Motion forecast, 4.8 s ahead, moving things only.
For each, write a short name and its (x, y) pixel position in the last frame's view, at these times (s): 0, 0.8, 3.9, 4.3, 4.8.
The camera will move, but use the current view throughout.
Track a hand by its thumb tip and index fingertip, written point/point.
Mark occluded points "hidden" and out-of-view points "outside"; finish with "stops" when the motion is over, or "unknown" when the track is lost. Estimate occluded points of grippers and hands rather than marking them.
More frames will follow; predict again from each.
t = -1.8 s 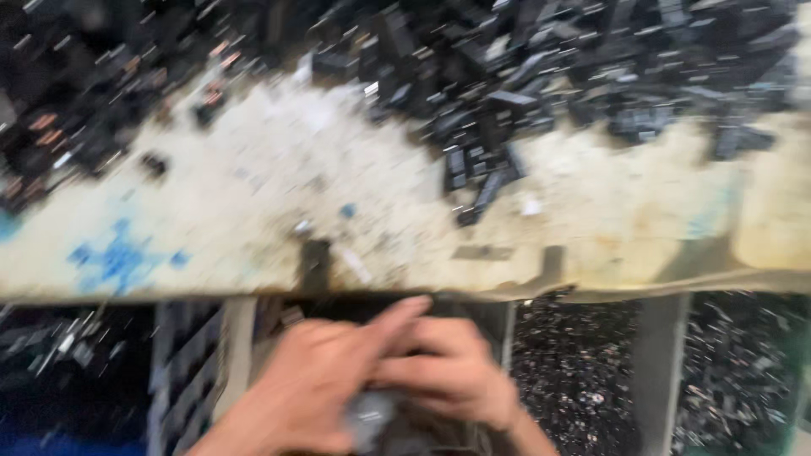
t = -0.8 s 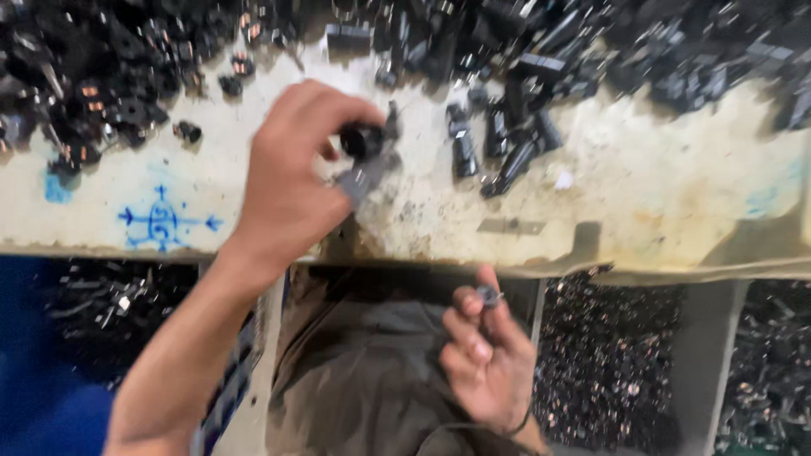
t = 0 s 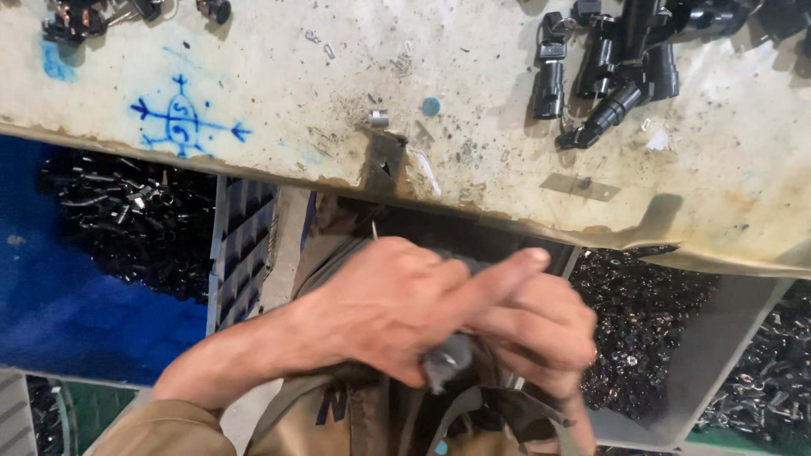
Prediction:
black cylindrical lock housing: (547, 89) (548, 111) hidden hidden hidden
small round switch insert: hidden hidden (597, 315) (671, 334) (724, 341)
left hand: (442, 360)/(518, 247) (516, 106)/(524, 94) outside (567, 129)/(648, 94) (611, 112)/(676, 90)
right hand: (473, 334)/(477, 304) (601, 292)/(580, 276) (642, 302)/(624, 288) (701, 332)/(688, 317) (741, 344)/(752, 331)

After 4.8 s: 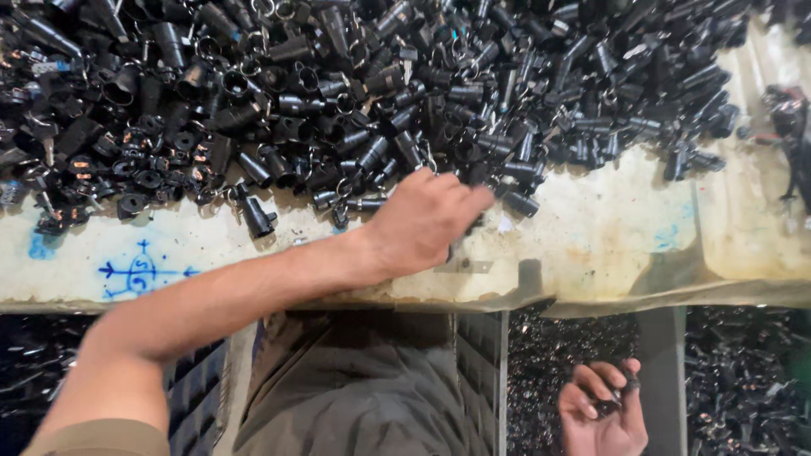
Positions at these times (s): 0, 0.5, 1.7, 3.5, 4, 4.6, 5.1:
small round switch insert: (626, 380) (472, 353) hidden hidden hidden hidden hidden
small round switch insert: hidden hidden hidden (443, 330) (431, 349) hidden hidden
black cylindrical lock housing: hidden hidden hidden hidden (389, 366) (267, 285) (390, 360)
left hand: (454, 224)/(483, 205) (419, 371)/(411, 328) (247, 245)/(238, 216) (258, 174)/(231, 161) (398, 369)/(394, 317) (297, 271)/(274, 241) (395, 380)/(388, 340)
right hand: (639, 379)/(638, 364) (492, 354)/(485, 343) (439, 327)/(415, 299) (463, 331)/(436, 313) (451, 351)/(462, 332) (433, 332)/(408, 308) (438, 347)/(439, 334)

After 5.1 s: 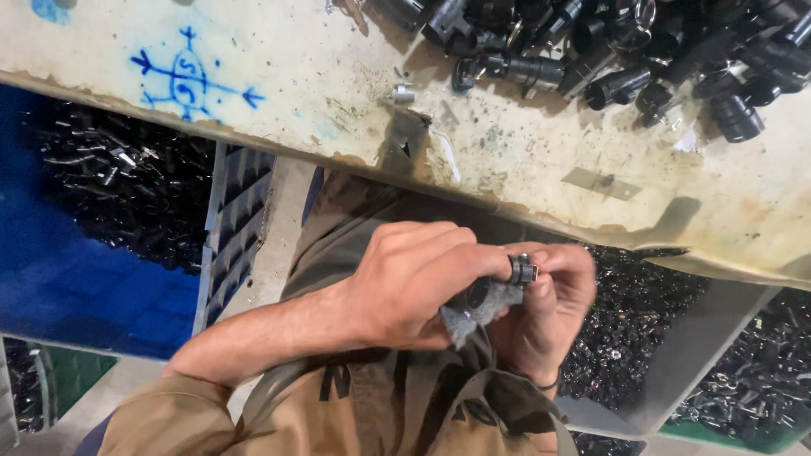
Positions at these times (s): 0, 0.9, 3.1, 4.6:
left hand: (485, 304)/(496, 263) (216, 210)/(187, 107) (381, 19)/outside outside
right hand: (547, 282)/(544, 262) (555, 231)/(517, 208) (578, 278)/(572, 248) (575, 299)/(527, 265)

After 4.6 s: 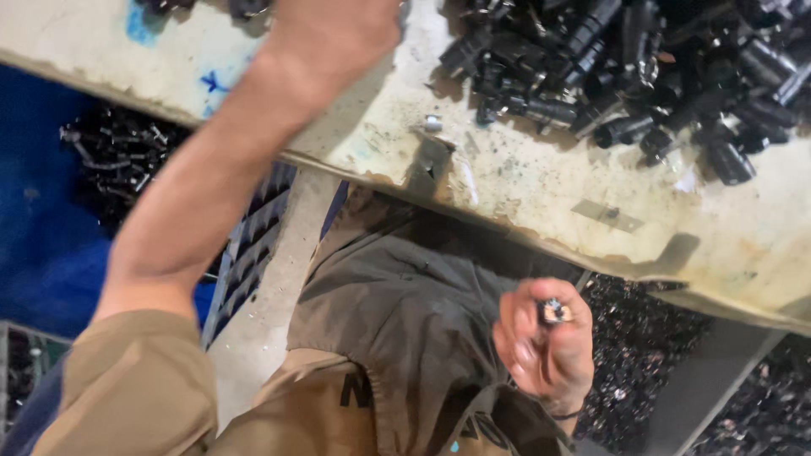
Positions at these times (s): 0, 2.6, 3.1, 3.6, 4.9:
handful of small round switch inserts: hidden hidden (638, 384) (623, 363) (550, 335)
right hand: (584, 322)/(540, 288) (589, 339)/(596, 332) (669, 390)/(670, 369) (647, 360)/(640, 330) (540, 348)/(568, 334)

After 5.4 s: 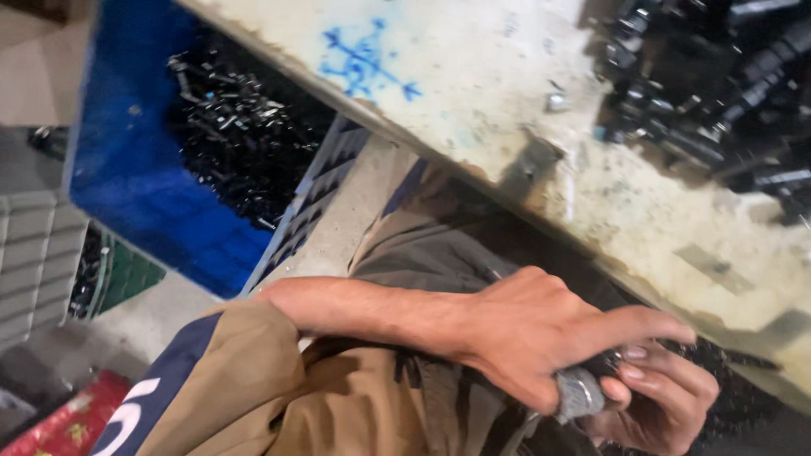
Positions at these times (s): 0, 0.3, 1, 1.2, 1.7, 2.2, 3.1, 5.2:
handful of small round switch inserts: (638, 375) (646, 367) (664, 352) (621, 354) (616, 346) (639, 358) (628, 345) (628, 331)
black cylindrical lock housing: hidden hidden hidden hidden (669, 155) (605, 343) hidden hidden
left hand: (588, 389)/(679, 319) (540, 357)/(684, 309) (309, 203)/(308, 124) (570, 138)/(640, 80) (623, 235)/(670, 160) (568, 345)/(608, 328) (378, 222)/(386, 142) (522, 168)/(542, 96)
right hand: (607, 369)/(633, 368) (601, 354)/(615, 354) (710, 340)/(702, 320) (649, 325)/(641, 306) (641, 352)/(639, 324) (634, 362)/(632, 340) (680, 363)/(670, 283) (678, 318)/(648, 301)

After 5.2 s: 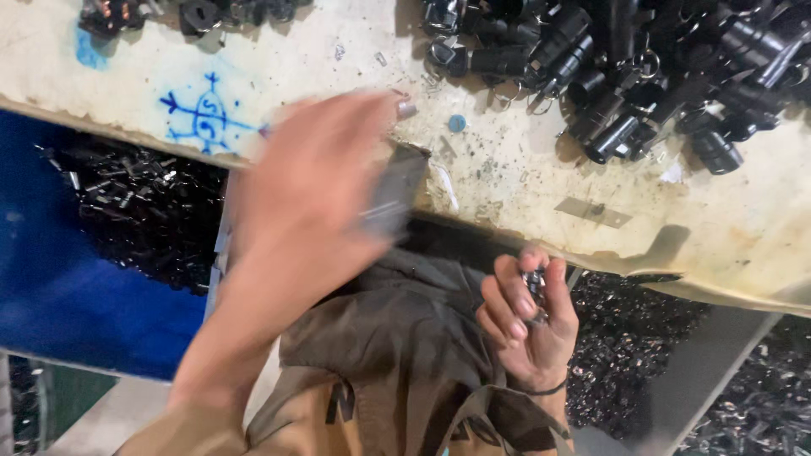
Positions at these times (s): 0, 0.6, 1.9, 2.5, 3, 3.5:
handful of small round switch inserts: (535, 286) (561, 291) (588, 315) (549, 318) hidden hidden
black cylindrical lock housing: hidden hidden hidden (511, 308) (459, 310) hidden
left hand: (386, 172)/(371, 105) (487, 289)/(494, 247) (508, 64)/(521, 49) (521, 348)/(548, 264) (414, 326)/(487, 222) unknown
right hand: (571, 260)/(540, 255) (595, 291)/(582, 265) (602, 318)/(582, 278) (544, 326)/(581, 311) (505, 318)/(509, 296) (572, 323)/(554, 268)

